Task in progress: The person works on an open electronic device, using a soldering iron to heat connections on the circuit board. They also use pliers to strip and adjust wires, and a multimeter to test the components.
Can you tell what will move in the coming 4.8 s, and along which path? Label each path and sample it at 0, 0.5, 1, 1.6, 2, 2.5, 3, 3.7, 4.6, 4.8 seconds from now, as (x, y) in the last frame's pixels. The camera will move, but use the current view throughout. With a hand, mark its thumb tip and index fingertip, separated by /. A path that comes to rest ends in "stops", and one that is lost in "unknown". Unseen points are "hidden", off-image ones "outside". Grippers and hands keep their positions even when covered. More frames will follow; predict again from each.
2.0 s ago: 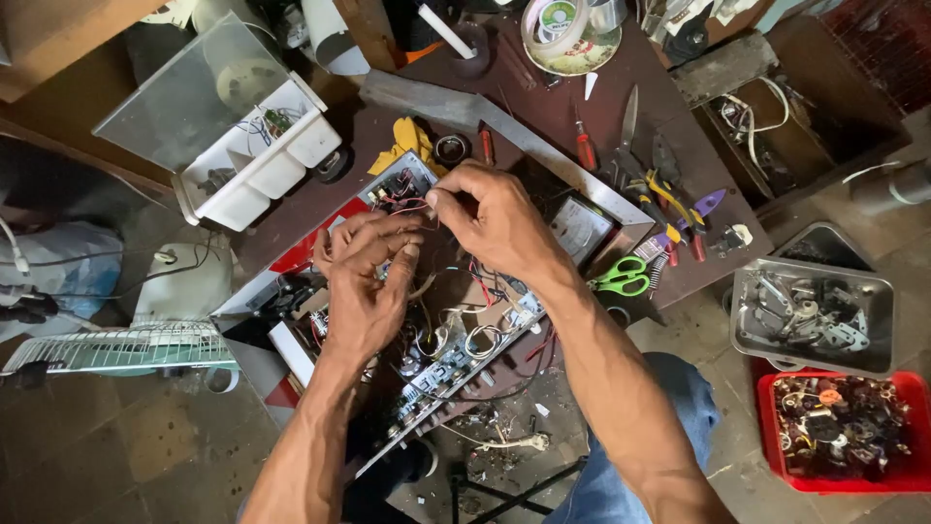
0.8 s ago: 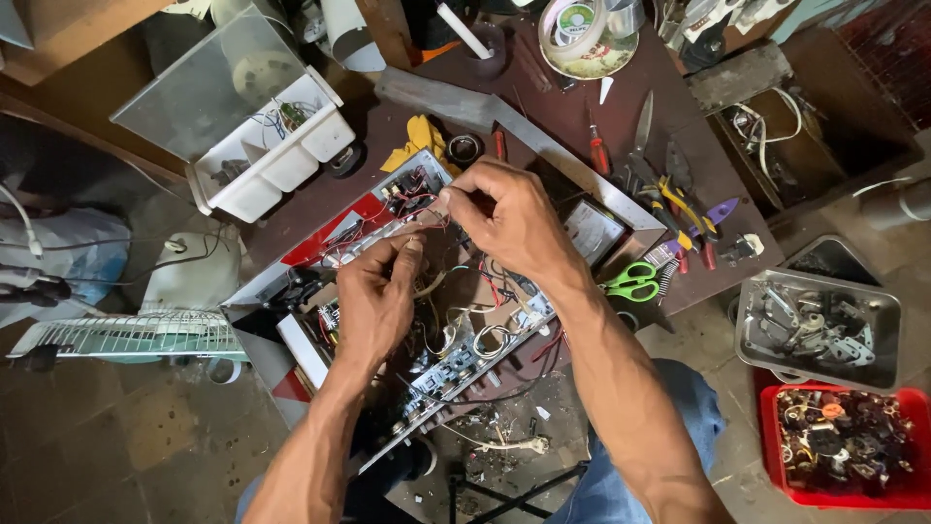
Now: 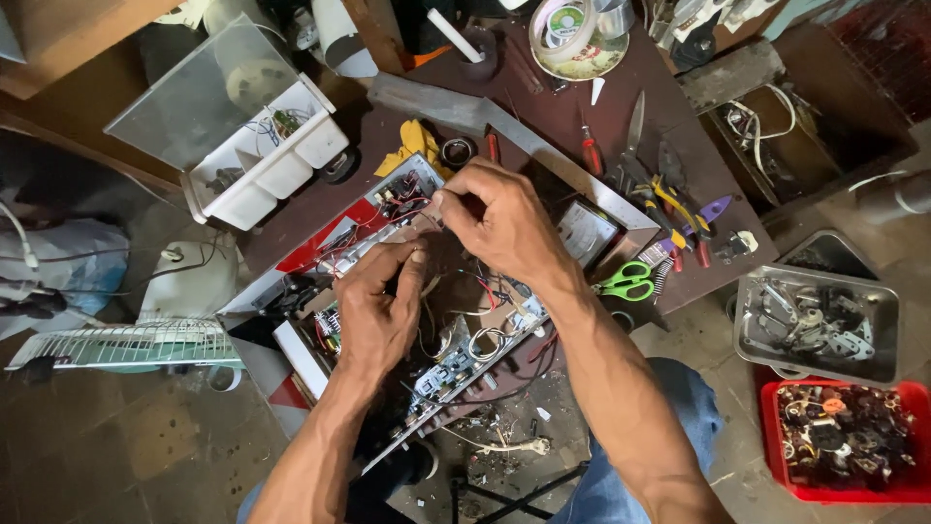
thin wire: (422, 217) (419, 218) (415, 220) (410, 233) (409, 230) (411, 231) (412, 232) (408, 223) (402, 229) (401, 227)
left hand: (418, 256)/(429, 248) (406, 255)/(416, 247) (406, 256)/(412, 253) (413, 249)/(421, 247) (406, 246)/(417, 243) (409, 246)/(418, 246) (409, 248)/(418, 244) (395, 245)/(407, 244) (394, 244)/(399, 236) (399, 234)/(404, 233)
right hand: (437, 196)/(440, 205) (440, 197)/(442, 206) (437, 198)/(444, 207) (421, 213)/(426, 225) (422, 220)/(428, 231) (423, 219)/(433, 230) (423, 216)/(433, 230) (432, 204)/(427, 208) (414, 240)/(409, 235) (407, 238)/(401, 234)

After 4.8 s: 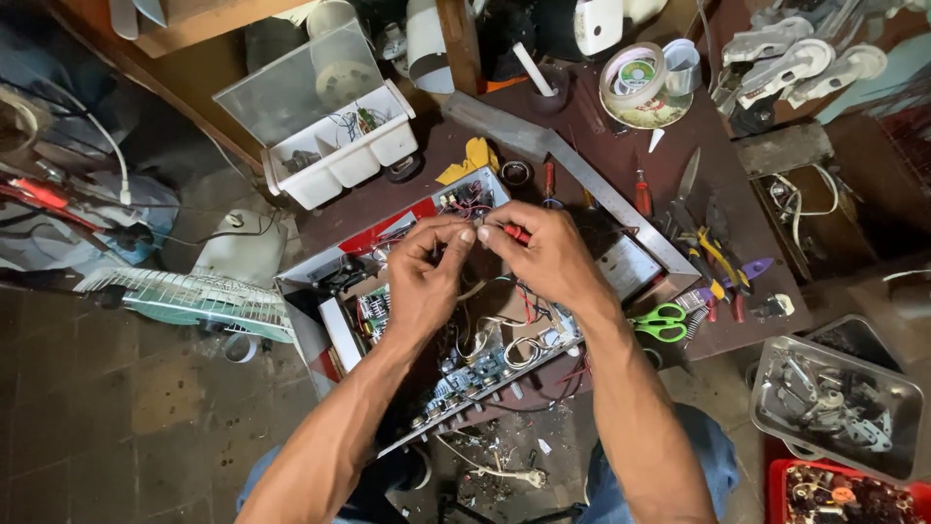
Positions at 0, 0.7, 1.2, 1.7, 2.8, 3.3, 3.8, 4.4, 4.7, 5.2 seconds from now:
thin wire: (476, 226) (475, 247) (480, 233) (487, 233) (490, 236) (478, 237) (473, 238) (472, 236) (474, 237) (481, 242)
red multimeter probe: (514, 231) (534, 257) (498, 331) (736, 217) (676, 251) stops
yellow lighter: hidden hidden hidden hidden hidden hidden hidden (596, 222) (517, 239) (529, 236)
left hand: (470, 232)/(475, 233) (457, 234)/(460, 236) (464, 235)/(466, 235) (469, 234)/(470, 238) (477, 248)/(477, 232) (465, 245)/(466, 234) (460, 250)/(464, 244) (470, 246)/(468, 239) (486, 248)/(488, 248) (483, 251)/(485, 251)
right hand: (481, 236)/(476, 232) (489, 275)/(483, 262) (483, 351)/(486, 325) (710, 219)/(709, 202) (599, 344)/(601, 331) (610, 343)/(606, 339) (593, 310)/(594, 299) (545, 241)/(560, 210) (476, 255)/(486, 249) (495, 257)/(491, 249)

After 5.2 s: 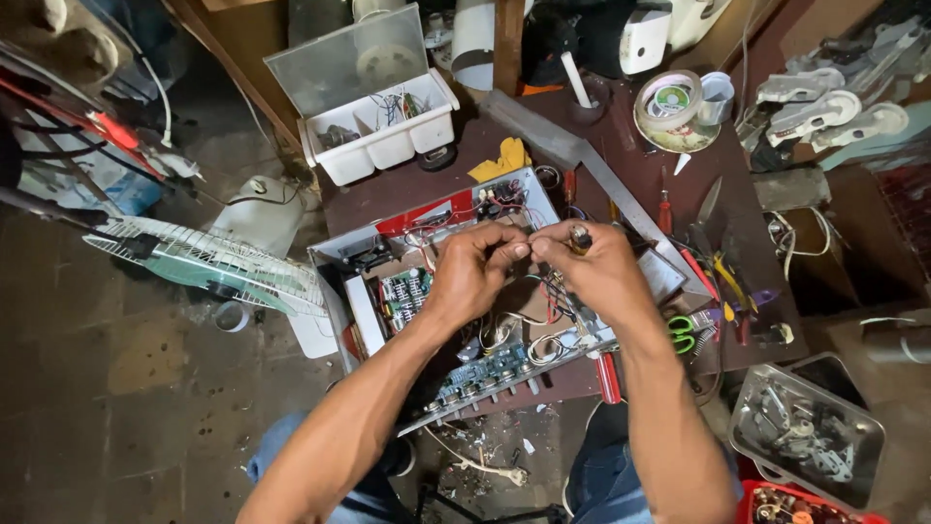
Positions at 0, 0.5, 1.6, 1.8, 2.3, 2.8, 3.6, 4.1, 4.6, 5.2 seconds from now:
yellow lighter: (579, 239) (557, 255) (568, 245) (567, 245) (566, 243) (580, 233) (562, 248) (568, 247) (564, 236) (559, 243)
left hand: (528, 247)/(530, 248) (530, 245)/(531, 246) (536, 246)/(537, 245) (535, 248)/(537, 249) (533, 242)/(537, 247) (536, 238)/(538, 239) (532, 239)/(535, 237) (532, 242)/(535, 241) (528, 238)/(535, 235) (513, 233)/(521, 229)
right hand: (543, 254)/(538, 247) (534, 240)/(531, 230) (551, 251)/(543, 257) (555, 255)/(545, 257) (551, 248)/(544, 242) (546, 232)/(540, 238) (547, 231)/(532, 226) (542, 240)/(537, 233) (545, 231)/(544, 229) (551, 252)/(557, 212)

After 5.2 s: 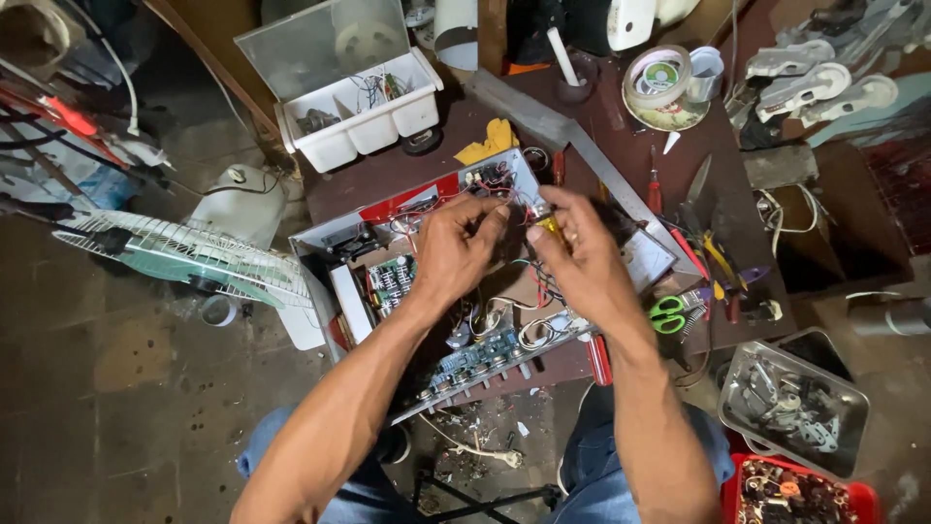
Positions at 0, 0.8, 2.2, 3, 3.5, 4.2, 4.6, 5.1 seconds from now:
thin wire: (516, 207) (521, 211) (522, 216) (521, 216) (514, 210) (513, 216) (511, 213) (490, 216)
yellow lighter: (548, 226) (547, 248) (549, 244) (549, 244) (536, 251) (541, 251) (534, 248) (503, 227)
left hand: (501, 216)/(509, 212) (508, 223)/(513, 215) (500, 234)/(512, 223) (505, 231)/(514, 224) (498, 221)/(508, 218) (485, 233)/(501, 225) (496, 222)/(506, 217) (480, 229)/(489, 223)
right hand: (540, 234)/(545, 193) (555, 230)/(536, 213) (557, 226)/(552, 214) (559, 226)/(552, 214) (541, 231)/(527, 210) (544, 230)/(534, 221) (541, 227)/(538, 200) (496, 232)/(512, 212)

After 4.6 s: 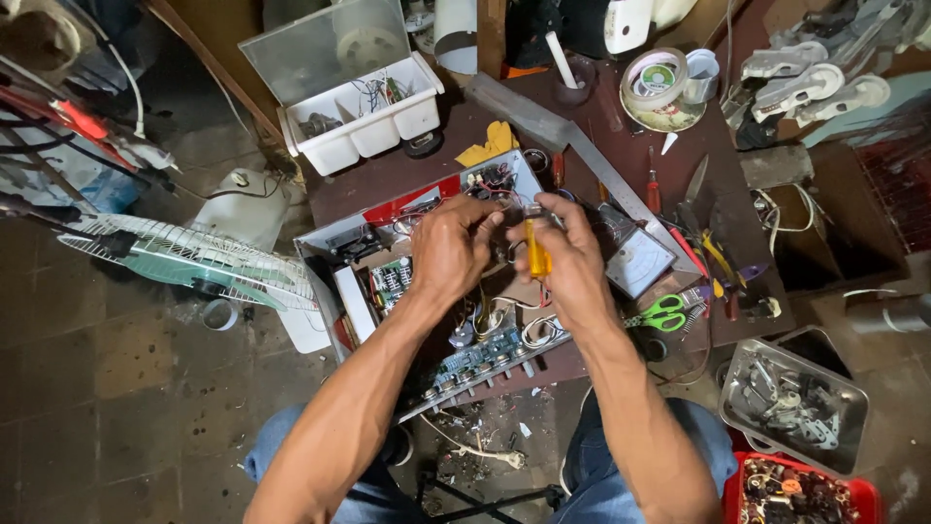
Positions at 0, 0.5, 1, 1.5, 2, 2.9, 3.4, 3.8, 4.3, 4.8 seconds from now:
thin wire: (511, 213) (489, 216) (500, 211) (497, 214) (501, 216) stops
yellow lighter: (534, 247) (504, 226) (517, 232) stops
left hand: (496, 222)/(505, 217) (480, 230)/(489, 223) (476, 237)/(491, 227) (487, 225)/(494, 224) (493, 224)/(499, 224) stops
right hand: (541, 226)/(538, 199) (496, 231)/(512, 212) (496, 242)/(511, 219) (497, 244)/(518, 223) stops

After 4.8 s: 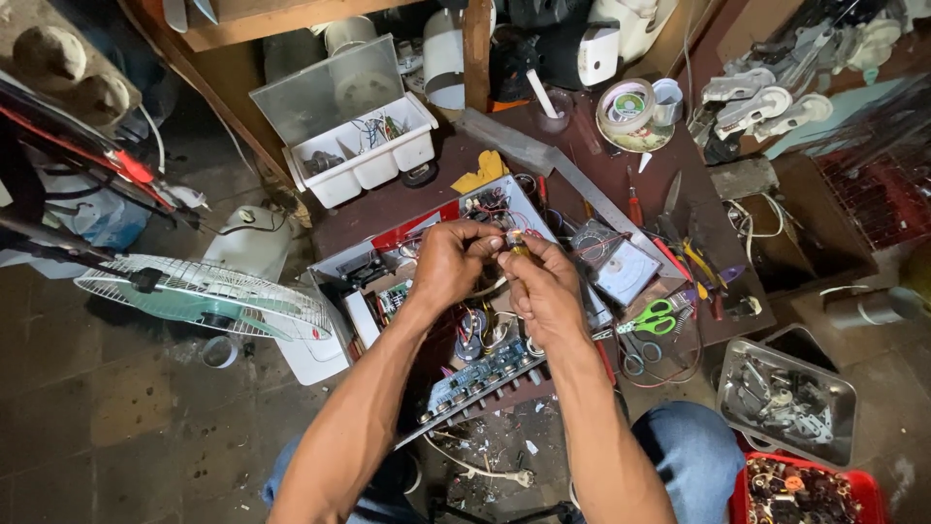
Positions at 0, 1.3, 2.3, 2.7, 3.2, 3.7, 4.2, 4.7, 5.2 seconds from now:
thin wire: (506, 234) (506, 236) (515, 235) (526, 228) (546, 203) (560, 194) (557, 197) stops
yellow lighter: (519, 249) (519, 247) (709, 234) (664, 221) (664, 221) (664, 221) (664, 221) (664, 221) hidden
yellow and black pliers: (695, 262) (695, 262) (695, 262) (695, 262) (702, 257) (678, 228) (598, 228) (594, 224) (660, 183)
left hand: (502, 241)/(506, 237) (504, 244)/(508, 239) (508, 240)/(508, 234) (515, 238)/(516, 234) (535, 216)/(544, 212) (545, 204)/(558, 204) (545, 204)/(557, 209) (545, 206)/(557, 211) (540, 213)/(550, 221)
right hand: (501, 258)/(519, 241) (502, 259)/(516, 244) (688, 239)/(705, 225) (678, 250)/(693, 245) (683, 270)/(704, 269) (673, 264)/(679, 251) (589, 253)/(592, 224) (586, 249)/(591, 233) (634, 211)/(643, 212)

